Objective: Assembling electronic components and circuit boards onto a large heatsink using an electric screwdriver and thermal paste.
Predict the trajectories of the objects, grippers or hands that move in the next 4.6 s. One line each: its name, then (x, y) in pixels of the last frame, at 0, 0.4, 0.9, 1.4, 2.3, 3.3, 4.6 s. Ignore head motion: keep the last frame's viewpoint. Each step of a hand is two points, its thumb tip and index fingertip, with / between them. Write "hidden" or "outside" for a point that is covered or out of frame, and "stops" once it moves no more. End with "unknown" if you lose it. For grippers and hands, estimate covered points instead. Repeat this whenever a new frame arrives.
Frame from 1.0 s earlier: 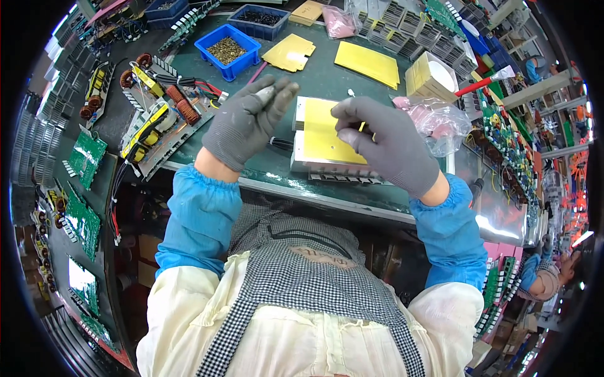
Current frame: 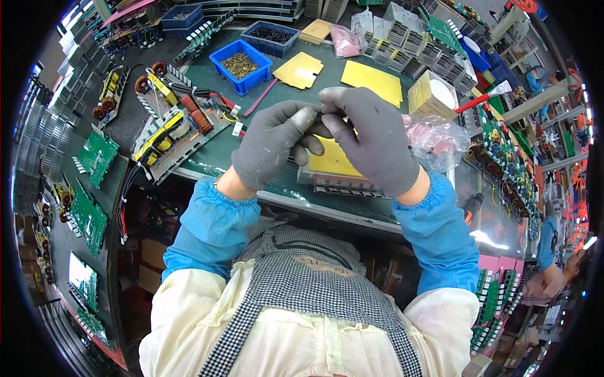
small black screw: (319, 110) (321, 118) (350, 151) (338, 161) stops
small black screw: hidden hidden hidden hidden (383, 150) hidden (377, 169)
left hand: (306, 109)/(319, 110) (313, 119)/(323, 126) (307, 202)/(296, 101) (311, 194)/(297, 103) (311, 193)/(299, 106) (309, 196)/(294, 107) (318, 197)/(312, 110)
right hand: (330, 118)/(325, 98) (333, 123)/(326, 100) (359, 151)/(352, 133) (345, 161)/(339, 148) (387, 152)/(386, 135) (381, 168)/(383, 161) (459, 61)/(460, 62)

